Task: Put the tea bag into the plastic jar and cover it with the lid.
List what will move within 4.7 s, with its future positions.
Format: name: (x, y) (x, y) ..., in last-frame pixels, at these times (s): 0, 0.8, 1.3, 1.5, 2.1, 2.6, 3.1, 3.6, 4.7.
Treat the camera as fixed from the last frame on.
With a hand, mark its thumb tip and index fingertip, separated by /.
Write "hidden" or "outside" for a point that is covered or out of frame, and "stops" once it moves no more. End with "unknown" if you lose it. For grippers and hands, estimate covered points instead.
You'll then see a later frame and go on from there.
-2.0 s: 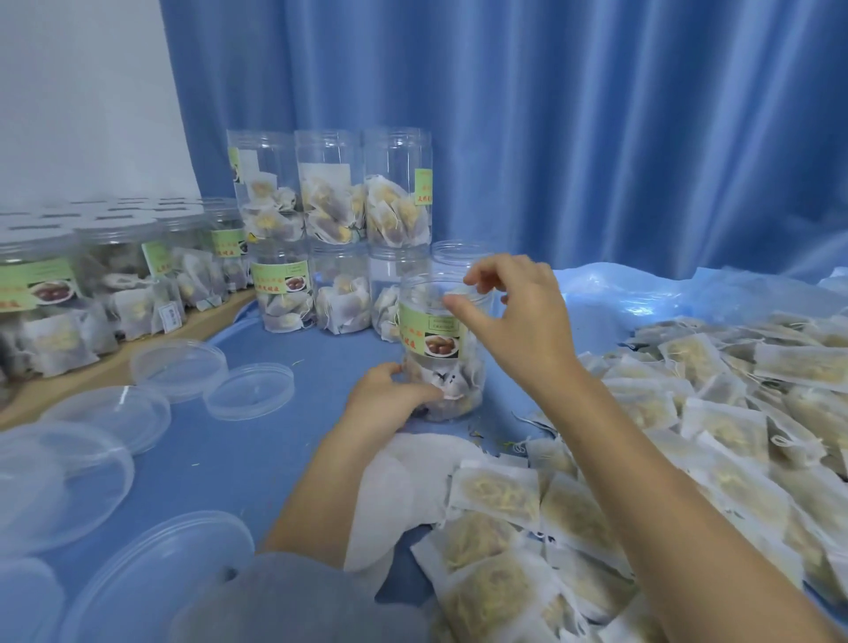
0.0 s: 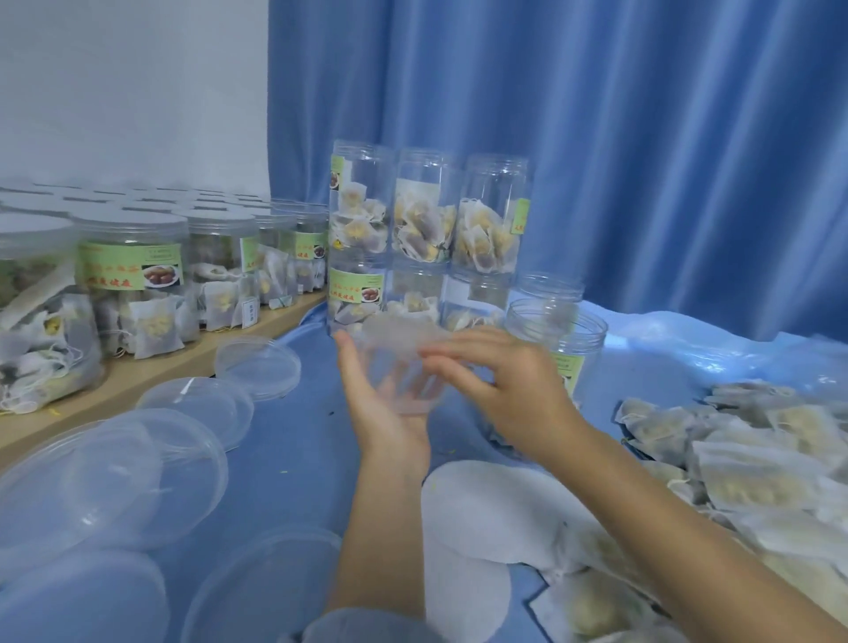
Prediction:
clear plastic jar of tea bags with green label: (550, 371) (550, 371) (561, 376) (545, 376) (564, 364) (556, 366) (555, 362) (574, 366) outside
clear round plastic lid: (401, 375) (485, 353) (631, 269) (596, 321) (654, 354) (632, 357) (628, 354) (647, 354) outside
white round seal liner: (401, 337) (473, 353) (611, 270) (579, 322) (639, 355) (622, 358) (618, 353) (640, 352) outside
left hand: (345, 327)/(401, 335) (452, 329)/(468, 322) (626, 413)/(504, 330) (591, 413)/(490, 344) (528, 417)/(502, 327) (529, 418)/(501, 329) (530, 414)/(496, 332) (530, 408)/(504, 332) (14, 438)/outside
right hand: (429, 359)/(419, 353) (484, 346)/(501, 294) (619, 303)/(591, 230) (561, 338)/(546, 292) (592, 365)/(595, 319) (598, 421)/(579, 302) (574, 402)/(580, 297) (575, 371)/(590, 309) outside/(42, 262)

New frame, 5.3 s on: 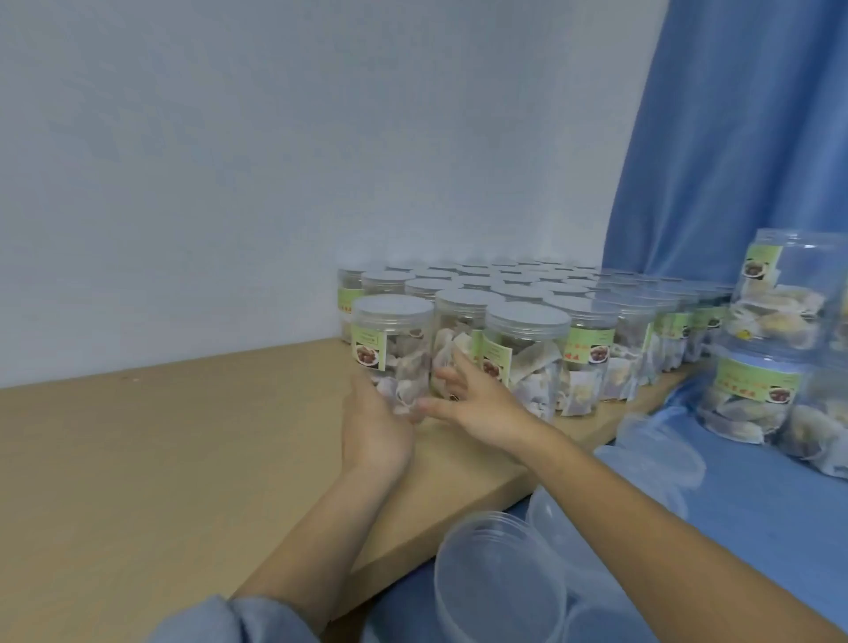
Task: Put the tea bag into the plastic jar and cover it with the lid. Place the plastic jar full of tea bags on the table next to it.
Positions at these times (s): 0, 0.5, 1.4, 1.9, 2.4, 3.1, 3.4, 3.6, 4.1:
clear plastic jar of tea bags with green label: (392, 353) (315, 309) hidden hidden hidden hidden hidden hidden hidden
clear round plastic lid: (392, 308) (315, 268) hidden hidden hidden hidden hidden hidden hidden
white round seal liner: (392, 305) (315, 266) hidden hidden hidden hidden hidden hidden hidden
left hand: (411, 410)/(383, 371) (437, 384)/(435, 340) outside outside outside outside outside outside outside
right hand: (413, 404)/(441, 351) (431, 369)/(416, 339) outside outside outside outside outside outside outside

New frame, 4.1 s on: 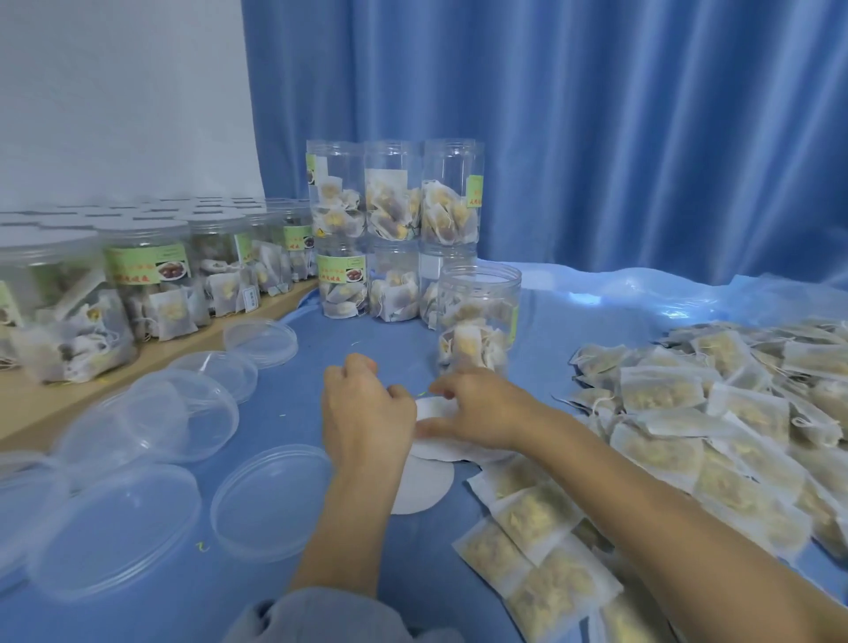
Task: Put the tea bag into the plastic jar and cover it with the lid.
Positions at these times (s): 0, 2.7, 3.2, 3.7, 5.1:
clear plastic jar of tea bags with green label: (477, 322) (477, 322) (477, 322) (472, 333) (462, 314)
clear round plastic lid: (273, 502) (390, 382) (516, 301) (498, 249) (509, 301)
white round seal liner: (440, 422) (400, 382) (521, 297) (498, 247) (512, 299)
left hand: (385, 381)/(367, 363) (315, 328)/(351, 332) (502, 241)/(514, 267) (423, 308)/(434, 310) (418, 309)/(418, 312)
right hand: (411, 427)/(431, 396) (374, 364)/(366, 350) (487, 334)/(496, 249) (470, 261)/(497, 222) (513, 359)/(481, 267)

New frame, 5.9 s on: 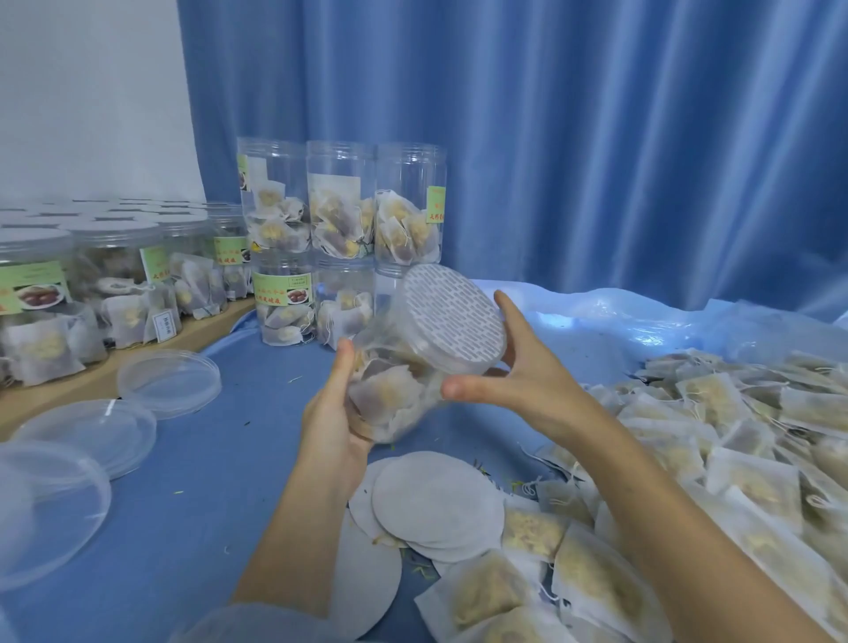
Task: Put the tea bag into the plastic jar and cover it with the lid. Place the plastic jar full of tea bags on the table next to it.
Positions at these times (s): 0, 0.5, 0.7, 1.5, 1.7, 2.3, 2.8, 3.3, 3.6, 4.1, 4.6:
clear plastic jar of tea bags with green label: (417, 361) (463, 328) (354, 314) outside outside outside hidden hidden hidden hidden hidden
clear plastic jar of tea bags with green label: (411, 206) (411, 206) (411, 206) (411, 206) (411, 206) (411, 206) (411, 206) (411, 206) (413, 193) (417, 256) (402, 361)
clear round plastic lid: (453, 316) (475, 257) (394, 208) hidden outside hidden hidden hidden hidden hidden hidden
white round seal liner: (454, 313) (477, 252) (396, 202) hidden outside hidden hidden hidden hidden hidden hidden
left hand: (353, 340)/(382, 348) (490, 372)/(426, 319) (414, 352)/(345, 302) outside outside outside (382, 248)/(366, 216) (391, 206)/(327, 161) (382, 223)/(337, 186) (445, 306)/(377, 237) (428, 433)/(350, 345)
right hand: (434, 399)/(475, 290) (441, 335)/(458, 295) (381, 345)/(394, 296) outside outside outside (359, 216)/(363, 187) (393, 162)/(469, 96) (406, 178)/(430, 150) (402, 256)/(444, 184) (479, 427)/(485, 417)

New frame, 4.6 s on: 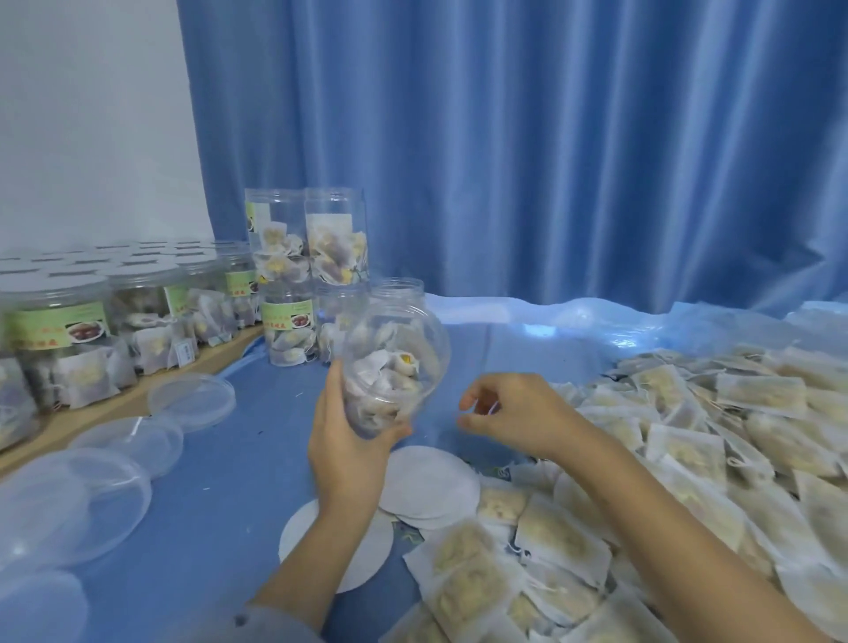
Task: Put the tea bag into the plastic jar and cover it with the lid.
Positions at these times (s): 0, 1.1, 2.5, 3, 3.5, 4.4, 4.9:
clear plastic jar of tea bags with green label: (391, 369) (352, 373) (347, 382) (347, 382) (347, 382) (347, 382) (359, 382)
clear round plastic lid: (80, 505) (80, 505) (80, 505) (78, 501) (205, 394) (257, 396) (399, 297)
white round seal liner: (424, 480) (424, 480) (266, 370) (62, 433) (186, 335) (240, 399) (392, 298)
left hand: (414, 426)/(345, 356) (389, 423)/(318, 368) (271, 433)/(276, 429) unknown
right hand: (455, 419)/(460, 410) (432, 385)/(430, 356) (320, 393)/(263, 370) (23, 556)/(116, 450) (166, 442)/(222, 337) (266, 394)/(276, 312) (416, 308)/(390, 267)

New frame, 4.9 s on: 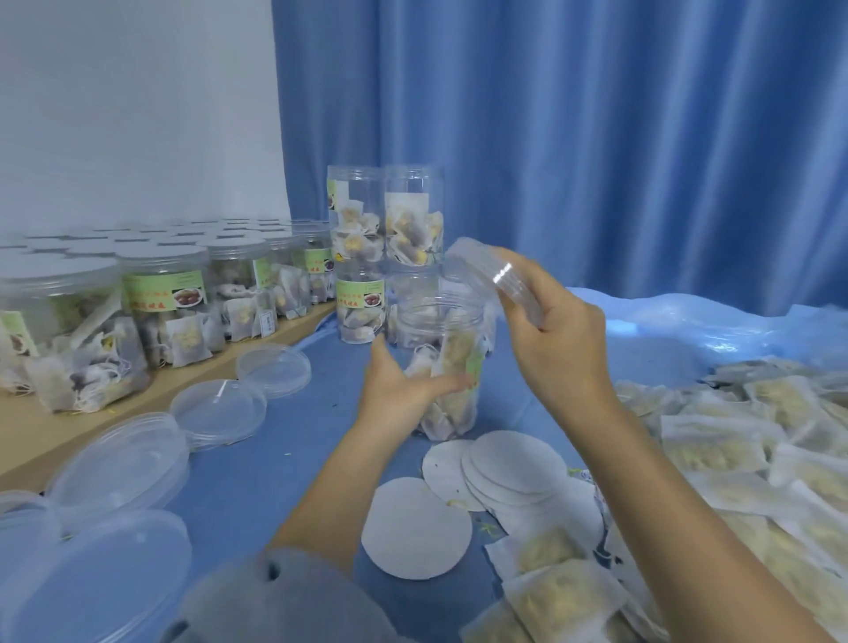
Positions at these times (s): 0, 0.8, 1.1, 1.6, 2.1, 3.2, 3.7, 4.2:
clear plastic jar of tea bags with green label: (440, 366) (424, 342) (443, 353) (455, 366) (448, 366) (454, 359) (474, 343) (347, 308)
clear round plastic lid: (496, 280) (476, 335) (479, 334) (494, 362) (491, 359) (484, 342) (508, 313) (356, 224)
white round seal liner: (496, 280) (478, 333) (482, 332) (497, 360) (494, 358) (487, 341) (512, 310) (355, 217)
left hand: (467, 374)/(384, 329) (440, 392)/(376, 320) (457, 412)/(408, 324) (451, 420)/(426, 329) (442, 412)/(424, 328) (473, 408)/(425, 320) (490, 398)/(448, 294) (395, 361)/(327, 271)
right hand: (511, 293)/(487, 247) (455, 352)/(476, 281) (470, 353)/(502, 271) (499, 421)/(476, 314) (475, 407)/(479, 305) (450, 378)/(478, 281) (462, 334)/(506, 259) (340, 293)/(376, 254)

